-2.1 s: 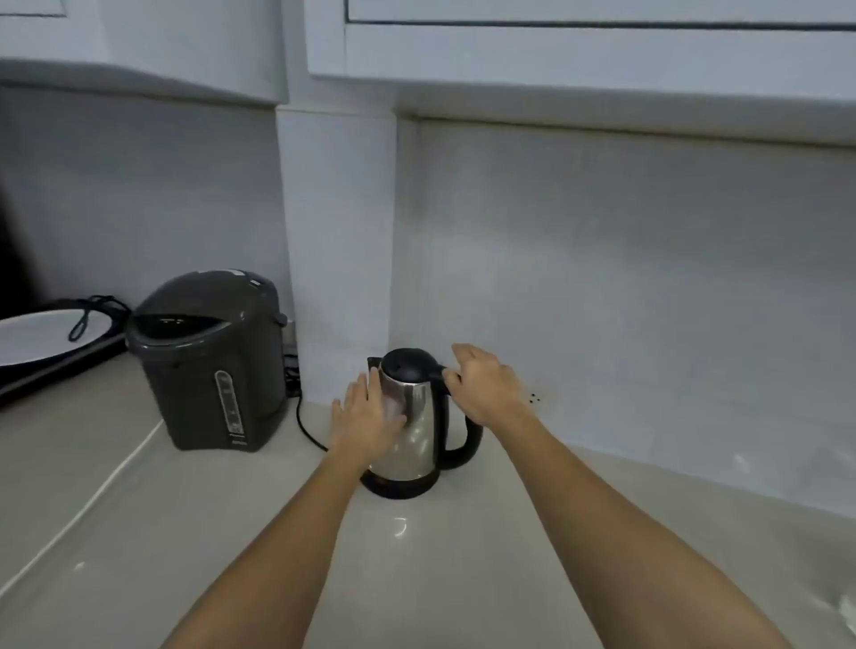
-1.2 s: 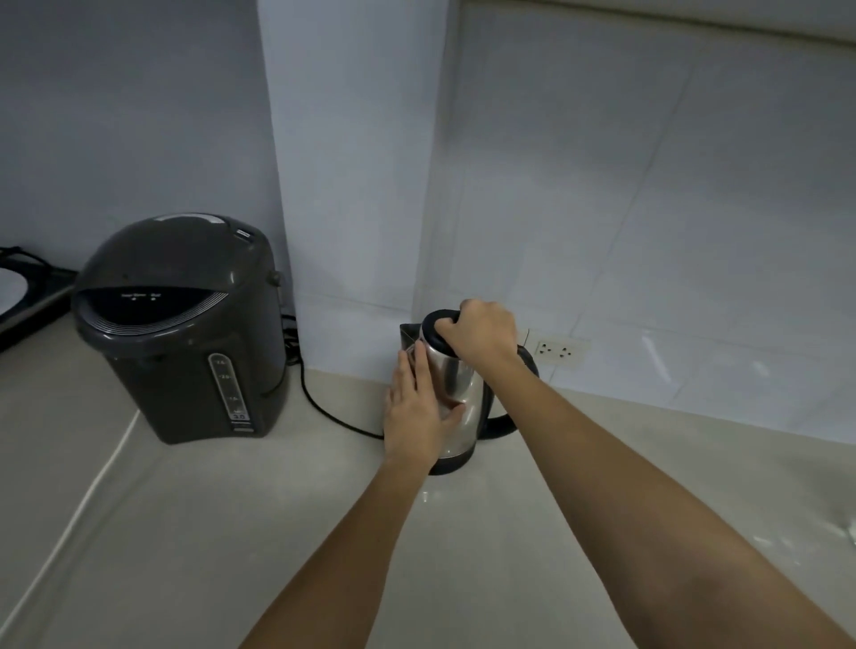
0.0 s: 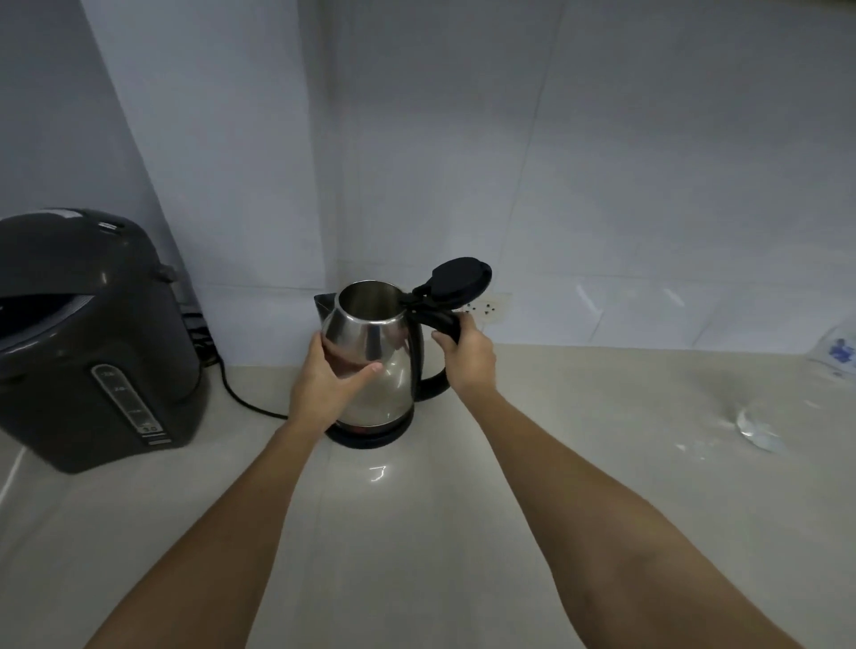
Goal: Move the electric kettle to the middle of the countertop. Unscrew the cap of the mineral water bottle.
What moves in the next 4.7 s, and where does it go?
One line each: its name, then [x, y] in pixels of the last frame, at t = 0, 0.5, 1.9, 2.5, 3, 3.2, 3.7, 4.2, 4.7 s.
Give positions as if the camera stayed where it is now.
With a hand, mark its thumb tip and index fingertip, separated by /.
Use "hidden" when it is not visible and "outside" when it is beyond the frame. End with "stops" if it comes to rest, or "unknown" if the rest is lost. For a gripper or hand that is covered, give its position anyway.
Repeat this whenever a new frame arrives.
stainless steel electric kettle with black lid: [373, 364] [511, 345] [617, 409] stops
clear plastic water bottle: [807, 395] [807, 395] [807, 395] [807, 395] [807, 395] [807, 395] [816, 384] [805, 448] [626, 505]
white bottle cap: hidden outside outside outside outside outside outside outside [796, 437]
left hand: [383, 364]/[336, 328] [535, 353]/[467, 314] [648, 429]/[579, 398] [724, 472]/[715, 410] [842, 413]/[807, 358] outside/[810, 346] outside/[831, 364] outside/[829, 413] [740, 549]/[649, 480]
right hand: [439, 331]/[446, 322] [582, 312]/[588, 299] [701, 391]/[696, 363] [835, 382]/[816, 359] outside outside outside outside [734, 437]/[764, 423]

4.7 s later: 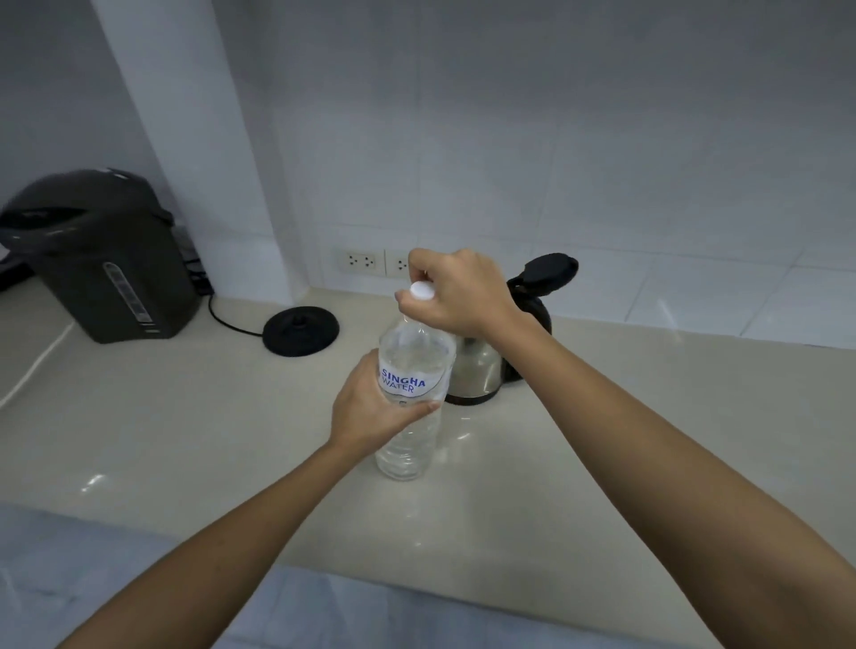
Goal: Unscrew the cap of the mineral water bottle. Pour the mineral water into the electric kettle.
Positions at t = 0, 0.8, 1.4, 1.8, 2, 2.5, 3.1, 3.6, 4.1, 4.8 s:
clear plastic water bottle: [412, 387] [400, 385] [397, 384] [393, 385] [393, 385] [398, 374] [384, 300] [358, 294] [342, 290] [331, 278]
white bottle cap: [423, 289] [390, 290] [397, 280] [484, 364] [504, 444] [497, 455] stops
left hand: [442, 400]/[402, 353] [432, 403]/[364, 371] [430, 408]/[359, 373] [428, 408]/[358, 371] [432, 410]/[359, 371] [434, 392]/[368, 358] [388, 332]/[380, 271] [361, 315]/[372, 255] [345, 309]/[363, 250] [336, 297]/[354, 237]
right hand: [400, 295]/[424, 288] [374, 292]/[384, 285] [415, 285]/[383, 297] [480, 377]/[485, 364] [503, 450]/[510, 450] [506, 419]/[508, 400] [521, 305]/[527, 267] stops

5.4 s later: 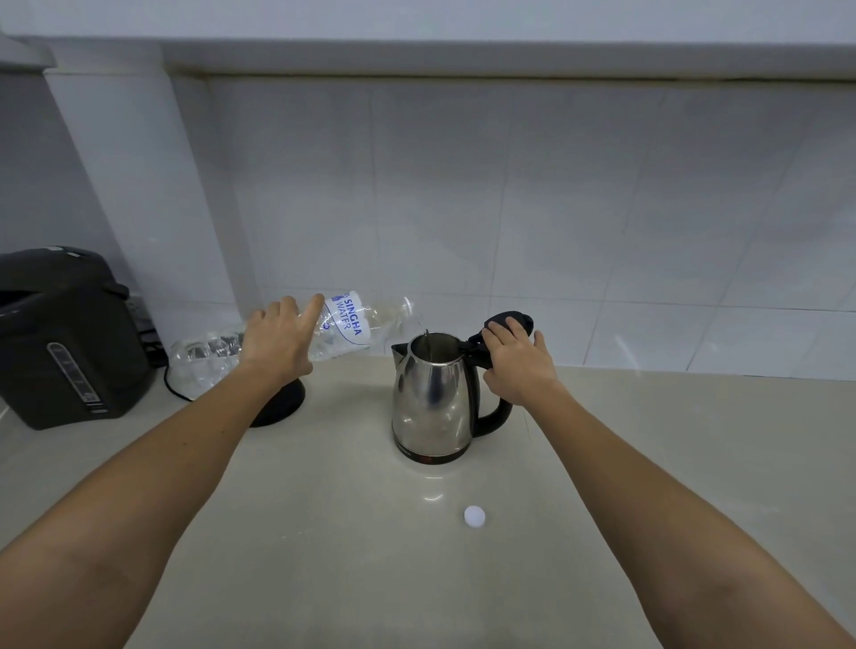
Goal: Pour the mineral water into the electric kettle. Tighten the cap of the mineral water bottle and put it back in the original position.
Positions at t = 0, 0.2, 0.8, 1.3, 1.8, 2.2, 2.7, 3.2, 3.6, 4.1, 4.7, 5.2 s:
clear plastic water bottle: [292, 343] [290, 337] [283, 339] [287, 342] [287, 342] [288, 345] [336, 352] [379, 414] [384, 440] stops
white bottle cap: [473, 515] [473, 515] [473, 515] [473, 515] [473, 515] [473, 515] [473, 515] [473, 515] [476, 510] [380, 332] [373, 356] [371, 352]
left hand: [298, 362]/[312, 301] [298, 357]/[310, 294] [289, 362]/[305, 301] [293, 362]/[309, 302] [293, 360]/[311, 301] [297, 363]/[314, 302] [348, 377]/[320, 322] [412, 432]/[358, 388] [422, 466]/[365, 420] [420, 472]/[357, 425] stops
right hand: [489, 366]/[488, 324] [489, 367]/[487, 324] [489, 368]/[488, 325] [488, 368]/[487, 325] [488, 368]/[487, 326] [488, 369]/[487, 326] [489, 374]/[485, 332] [467, 517]/[466, 487] [475, 510]/[469, 502] [382, 340]/[392, 328] [388, 364]/[357, 354] [351, 354]/[394, 342]

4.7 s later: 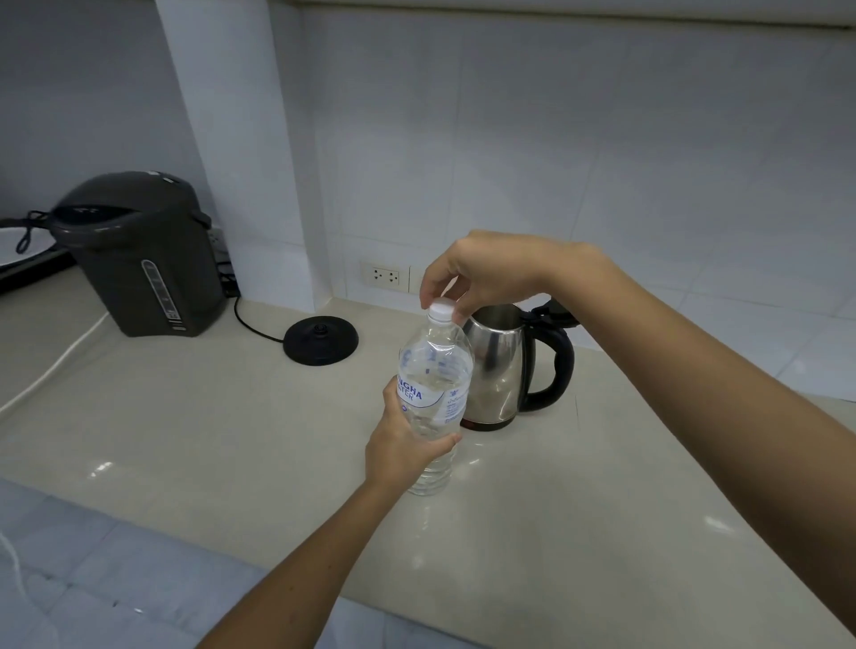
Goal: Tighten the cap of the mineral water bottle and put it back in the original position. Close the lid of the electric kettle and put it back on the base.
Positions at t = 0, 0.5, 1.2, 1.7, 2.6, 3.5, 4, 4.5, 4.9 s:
clear plastic water bottle: [433, 400] [434, 399] [432, 399] [430, 394] [704, 366] [753, 367] [732, 362] stops
white bottle cap: [441, 309] [439, 306] [435, 307] [442, 308] [752, 267] [803, 291] stops
left hand: [464, 436]/[407, 378] [464, 436]/[405, 378] [464, 435]/[402, 379] [428, 485]/[421, 413] [677, 433]/[660, 391] [707, 415]/[699, 387] [572, 374]/[589, 352] [488, 376]/[456, 332] [488, 379]/[450, 327]
right hand: [452, 321]/[423, 307] [416, 306]/[460, 300] [420, 315]/[447, 301] [395, 387]/[448, 315] [713, 342]/[755, 285] [758, 348]/[797, 302] [656, 321]/[674, 298] [571, 309]/[570, 299] [507, 296]/[523, 263]

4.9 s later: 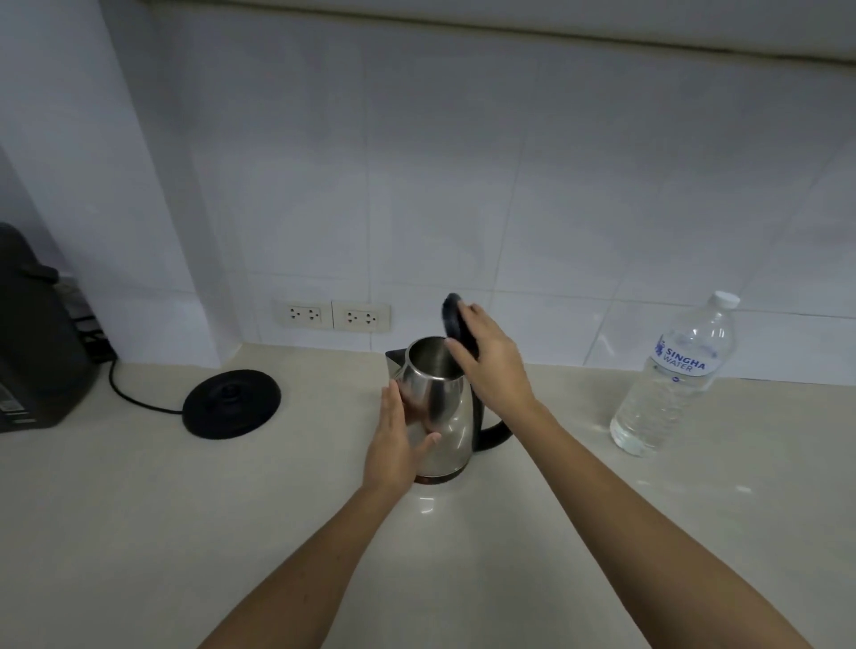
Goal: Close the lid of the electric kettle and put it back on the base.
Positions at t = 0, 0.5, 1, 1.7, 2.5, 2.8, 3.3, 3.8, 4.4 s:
stainless steel electric kettle with black lid: [439, 408] [438, 410] [436, 410] [436, 407] [356, 358] [248, 345] [218, 349] [210, 354] [214, 355]
left hand: [439, 431]/[389, 376] [436, 431]/[386, 376] [436, 431]/[387, 377] [433, 437]/[388, 379] [365, 387]/[301, 333] [253, 366]/[201, 317] [214, 360]/[167, 314] [204, 367]/[153, 322] [216, 372]/[161, 327]
right hand: [449, 339]/[461, 300] [422, 341]/[431, 318] [438, 340]/[440, 338] [500, 393]/[504, 384] [421, 343]/[428, 344] [312, 331]/[320, 333] [278, 334]/[284, 336] [270, 336]/[276, 335] [267, 341]/[276, 301]

